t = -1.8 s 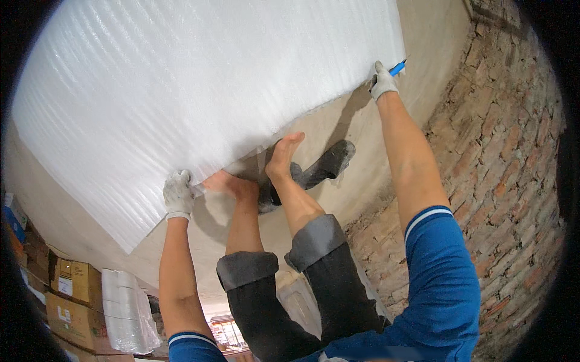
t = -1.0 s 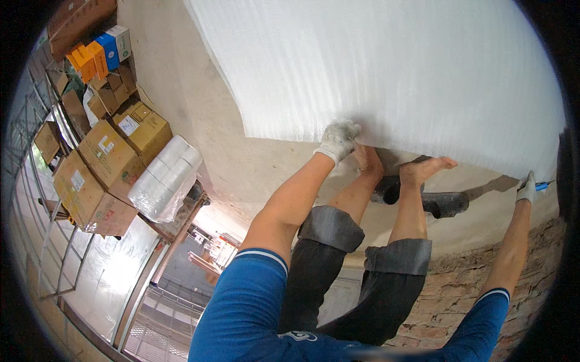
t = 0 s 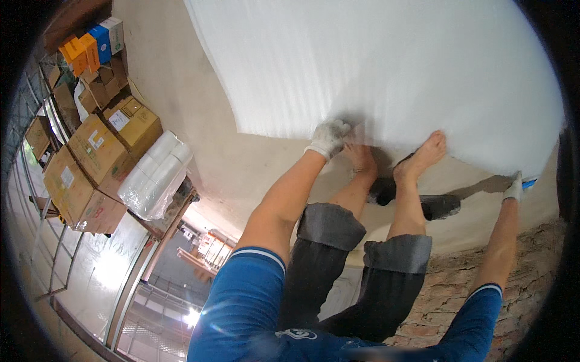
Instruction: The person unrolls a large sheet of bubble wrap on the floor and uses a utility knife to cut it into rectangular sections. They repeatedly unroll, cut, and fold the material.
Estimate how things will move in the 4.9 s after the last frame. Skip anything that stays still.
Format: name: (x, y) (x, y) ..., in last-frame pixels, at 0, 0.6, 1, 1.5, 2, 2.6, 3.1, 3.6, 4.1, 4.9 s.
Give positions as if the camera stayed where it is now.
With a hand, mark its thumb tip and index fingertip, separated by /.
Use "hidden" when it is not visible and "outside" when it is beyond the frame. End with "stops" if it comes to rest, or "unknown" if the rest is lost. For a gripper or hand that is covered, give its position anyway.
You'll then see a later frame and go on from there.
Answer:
blue utility knife: (528, 184) (502, 290) hidden hidden hidden hidden hidden hidden hidden hidden
left hand: (341, 138)/(343, 135) (262, 254)/(263, 244) (228, 286)/(240, 270) unknown
right hand: (517, 168)/(514, 172) (490, 289)/(491, 290) unknown

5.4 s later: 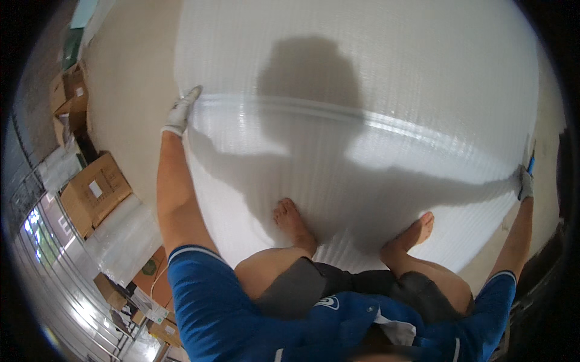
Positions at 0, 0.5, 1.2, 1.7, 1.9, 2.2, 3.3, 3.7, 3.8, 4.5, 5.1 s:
blue utility knife: (531, 165) (541, 180) (544, 194) (537, 185) (532, 178) (530, 179) (501, 158) (490, 142) (483, 142) (280, 97) (200, 124)
white foam wrap sheet: (349, 199) (352, 199) (355, 199) (354, 200) (353, 201) (353, 196) (346, 165) (346, 165) (346, 165) (346, 165) (315, 161)
long metal straightedge: (362, 117) (367, 128) (366, 125) (368, 131) (366, 127) (373, 121) (370, 95) (370, 95) (370, 95) (370, 95) hidden
left hand: (197, 89)/(198, 87) (178, 98)/(187, 94) (164, 103)/(174, 101) (191, 108)/(191, 105) (196, 110)/(196, 107) (194, 109)/(192, 106) (205, 102)/(202, 92) (216, 106)/(215, 98) (215, 106)/(214, 98) (201, 95)/(200, 95) (198, 98)/(195, 94)
right hand: (521, 163)/(518, 165) (533, 174)/(529, 179) (539, 185)/(536, 179) (529, 180)/(526, 177) (523, 175)/(519, 177) (522, 173)/(518, 176) (490, 151)/(487, 152) (479, 150)/(481, 149) (472, 148)/(476, 146) (282, 114)/(285, 90) (212, 133)/(198, 115)

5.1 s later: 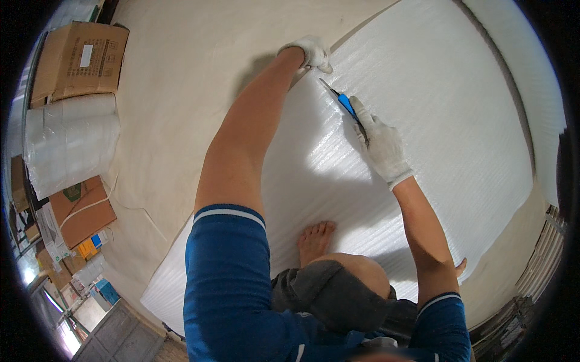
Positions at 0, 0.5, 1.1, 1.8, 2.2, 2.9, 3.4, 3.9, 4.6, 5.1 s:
blue utility knife: (346, 104) (328, 86) (347, 107) (341, 99) (345, 98) (352, 115) (349, 107) (336, 95) (348, 112) (378, 144)
left hand: (327, 72)/(322, 65) (327, 71)/(324, 61) (327, 69)/(323, 62) (328, 67)/(326, 62) (327, 64)/(327, 60) (327, 67)/(326, 61) (333, 70)/(326, 65) (355, 57)/(346, 47) (345, 97)/(331, 84) (327, 81)/(322, 70)
right hand: (353, 123)/(353, 97) (344, 106)/(337, 83) (360, 128)/(352, 102) (357, 123)/(353, 96) (358, 120)/(350, 95) (367, 134)/(357, 111) (361, 126)/(355, 99) (349, 113)/(342, 90) (358, 129)/(353, 103) (388, 161)/(385, 137)

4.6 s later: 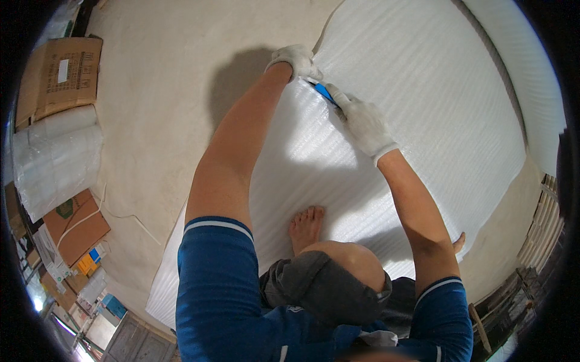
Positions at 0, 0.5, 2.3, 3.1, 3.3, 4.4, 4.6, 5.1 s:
blue utility knife: (324, 91) (359, 122) (370, 132) (404, 170) (398, 165) (458, 239) (475, 271) (473, 248)
long metal straightedge: hidden (387, 151) (387, 151) (387, 151) (387, 151) (387, 151) (387, 151) (422, 191)
left hand: (321, 78)/(306, 68) (302, 64)/(296, 55) (341, 135)/(339, 116) (339, 125)/(331, 110) (392, 177)/(397, 148) (359, 136)/(374, 113) (367, 140)/(376, 113) (376, 149)/(381, 131)
right hand: (336, 108)/(328, 82) (371, 139)/(366, 114) (379, 146)/(377, 122) (413, 184)/(410, 167) (407, 182)/(407, 164) (461, 247)/(461, 238) (475, 274)/(475, 271) (467, 247)/(464, 247)

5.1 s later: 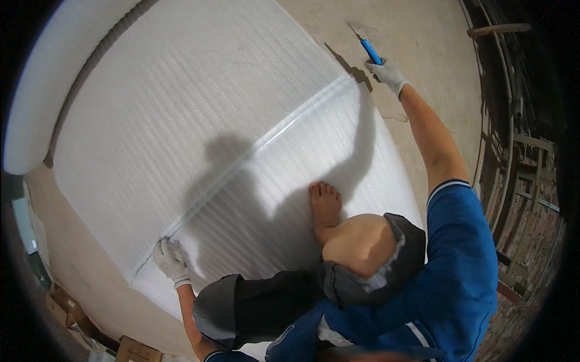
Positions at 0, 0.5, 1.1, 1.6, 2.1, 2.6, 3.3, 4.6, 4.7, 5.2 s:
blue utility knife: (371, 51) (348, 58) (350, 49) (296, 145) (289, 155) (273, 122) (288, 138) (274, 196) (277, 179) (330, 115)
large roll of white foam wrap: (54, 63) (54, 63) (54, 63) (54, 63) (54, 63) (54, 63) (54, 63) (54, 63) (54, 63) (45, 81)
long metal straightedge: (245, 158) (243, 157) (234, 166) (229, 166) (237, 177) (233, 158) (234, 183) stops
left hand: (178, 241)/(163, 236) (183, 242)/(181, 238) (179, 232)/(171, 228) (167, 229)/(164, 228) (183, 240)/(176, 227) (180, 233)/(171, 226) (187, 239)/(178, 231) (158, 221)/(148, 213) (152, 223)/(143, 215) (122, 231)/(120, 223)
right hand: (364, 63)/(366, 65) (345, 73)/(348, 75) (343, 62)/(348, 54) (299, 154)/(293, 139) (298, 157)/(291, 145) (286, 122)/(280, 112) (303, 140)/(290, 130) (276, 201)/(269, 187) (281, 188)/(276, 175) (308, 128)/(311, 130)

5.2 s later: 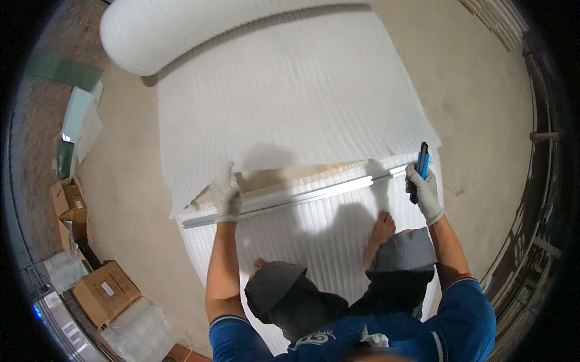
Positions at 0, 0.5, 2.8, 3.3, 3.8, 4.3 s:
blue utility knife: (421, 166) (401, 158) hidden hidden outside outside
left hand: (232, 173)/(233, 166) (129, 129)/(136, 118) unknown
right hand: (408, 168)/(407, 170) (418, 113)/(389, 136) unknown

